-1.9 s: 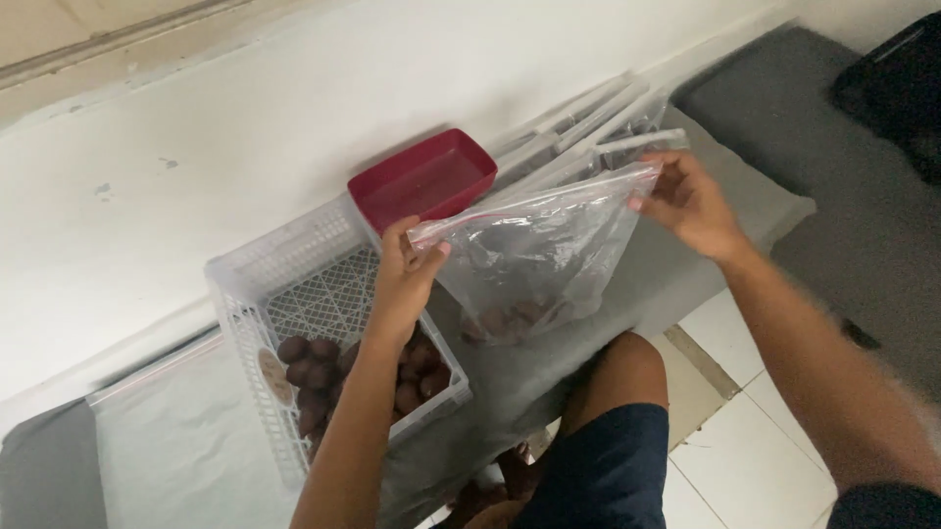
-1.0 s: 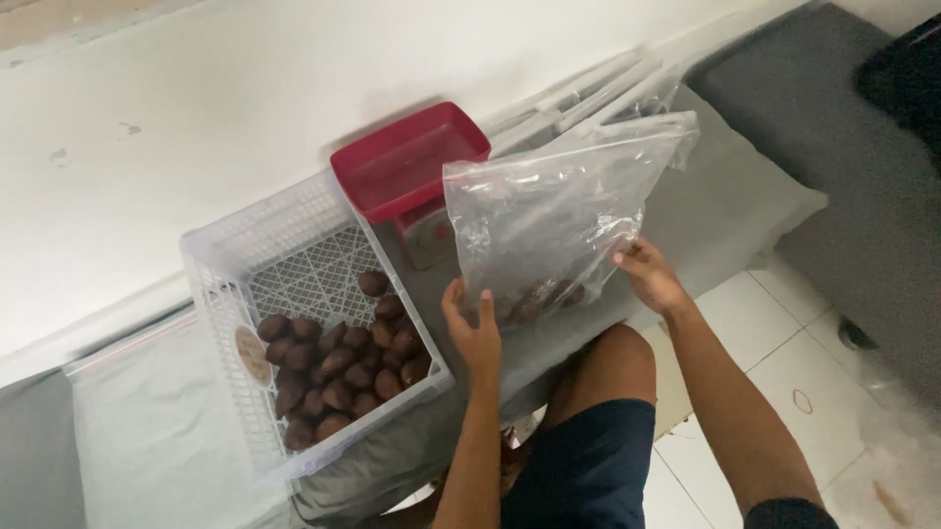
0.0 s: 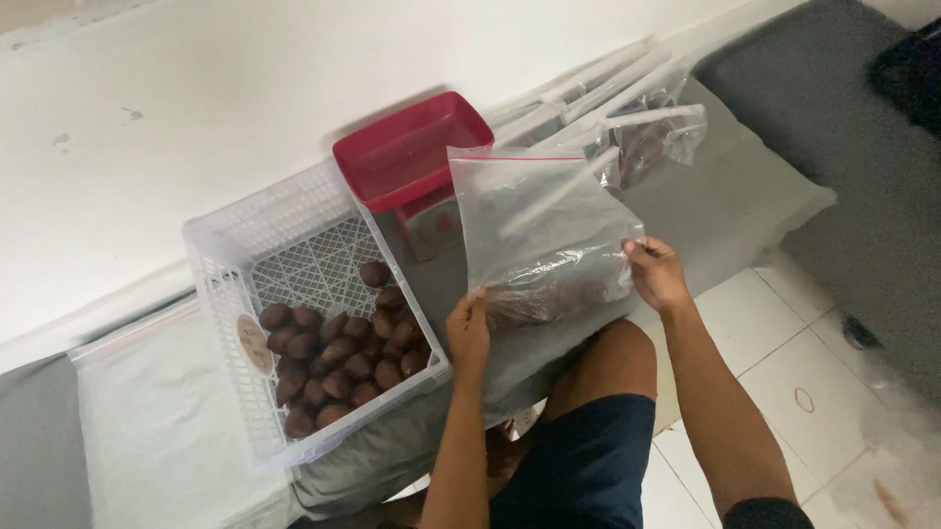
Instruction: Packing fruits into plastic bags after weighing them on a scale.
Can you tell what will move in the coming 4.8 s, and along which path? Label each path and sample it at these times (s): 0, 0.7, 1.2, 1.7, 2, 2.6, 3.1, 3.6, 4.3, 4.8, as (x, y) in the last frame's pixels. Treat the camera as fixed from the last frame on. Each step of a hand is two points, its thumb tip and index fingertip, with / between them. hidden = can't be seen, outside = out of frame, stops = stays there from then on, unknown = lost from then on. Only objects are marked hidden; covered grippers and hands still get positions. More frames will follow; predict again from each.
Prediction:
clear zip bag of brown fruit: (541, 240) (545, 239) (561, 252) (574, 240) (579, 244) (582, 229) (585, 227) (564, 233) (556, 251) (558, 244)
left hand: (482, 293)/(490, 288) (505, 297)/(507, 303) (507, 285)/(508, 280) (484, 259)/(485, 258) (496, 252)/(490, 245) (491, 234)/(503, 229) (476, 216)/(487, 203) (454, 214)/(457, 191) (441, 218)/(450, 223) (467, 225)/(470, 200)
right hand: (619, 243)/(624, 242) (609, 262)/(610, 252) (635, 244)/(637, 239) (680, 218)/(677, 216) (679, 213)/(680, 213) (711, 183)/(713, 191) (734, 152)/(725, 179) (704, 163)/(702, 149) (708, 177)/(719, 171) (679, 189)/(683, 166)

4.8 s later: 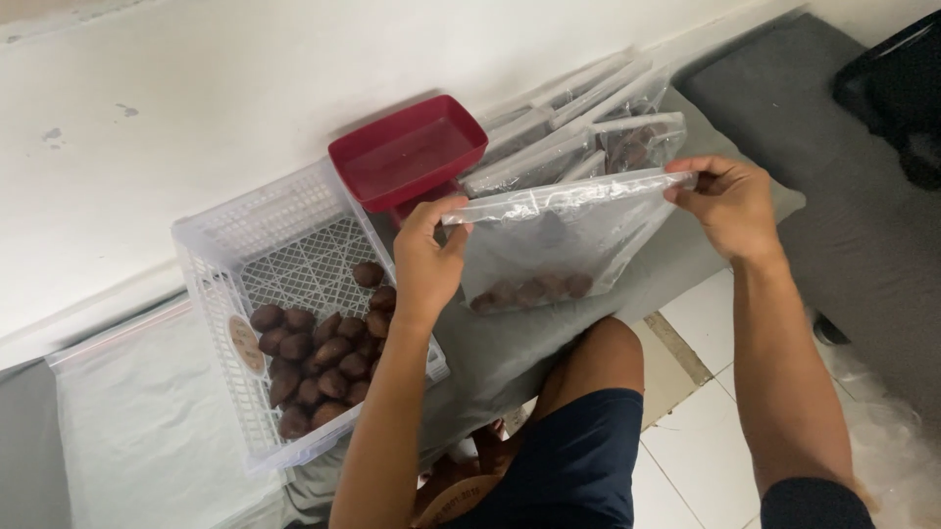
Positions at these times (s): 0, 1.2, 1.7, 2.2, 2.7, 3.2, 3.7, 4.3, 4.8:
clear zip bag of brown fruit: (551, 242) (544, 254) (544, 259) (548, 264) (545, 268) (545, 265) (548, 271) stops
left hand: (465, 225)/(468, 200) (451, 238)/(455, 224) (451, 241)/(452, 231) (447, 244)/(461, 239) (458, 247)/(459, 245) (458, 262)/(463, 247) (452, 265)/(460, 258) (456, 272)/(464, 269) (459, 282)/(464, 273)
right hand: (663, 191)/(667, 169) (648, 205)/(648, 194) (645, 227)/(642, 196) (649, 220)/(647, 196) (642, 220)/(638, 210) (630, 236)/(632, 208) (631, 223)/(630, 214) (628, 237)/(626, 224) (627, 246)/(623, 232)

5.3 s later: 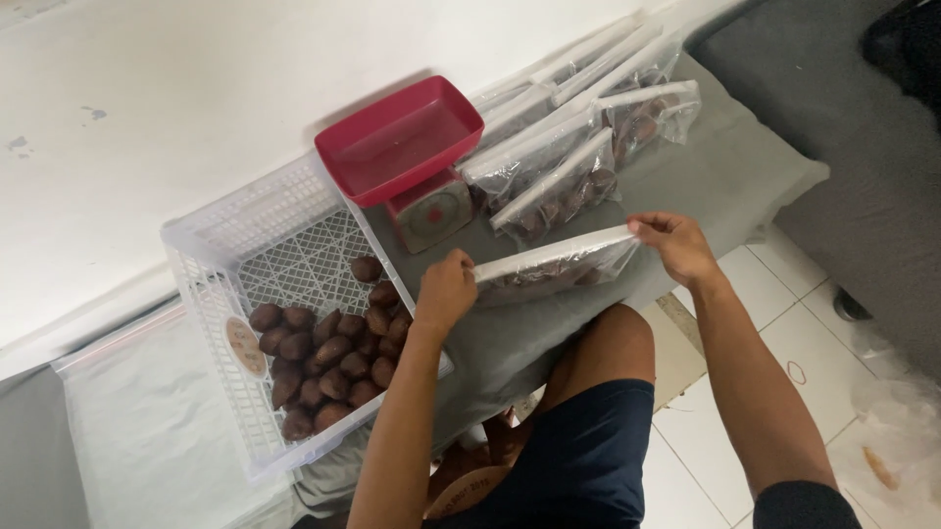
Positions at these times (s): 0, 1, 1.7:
clear zip bag of brown fruit: (553, 266) (547, 287) (610, 237)
left hand: (467, 274)/(470, 271) (479, 298)/(471, 303) (481, 272)/(473, 281)
right hand: (630, 228)/(628, 220) (546, 274)/(549, 278) (640, 223)/(636, 227)

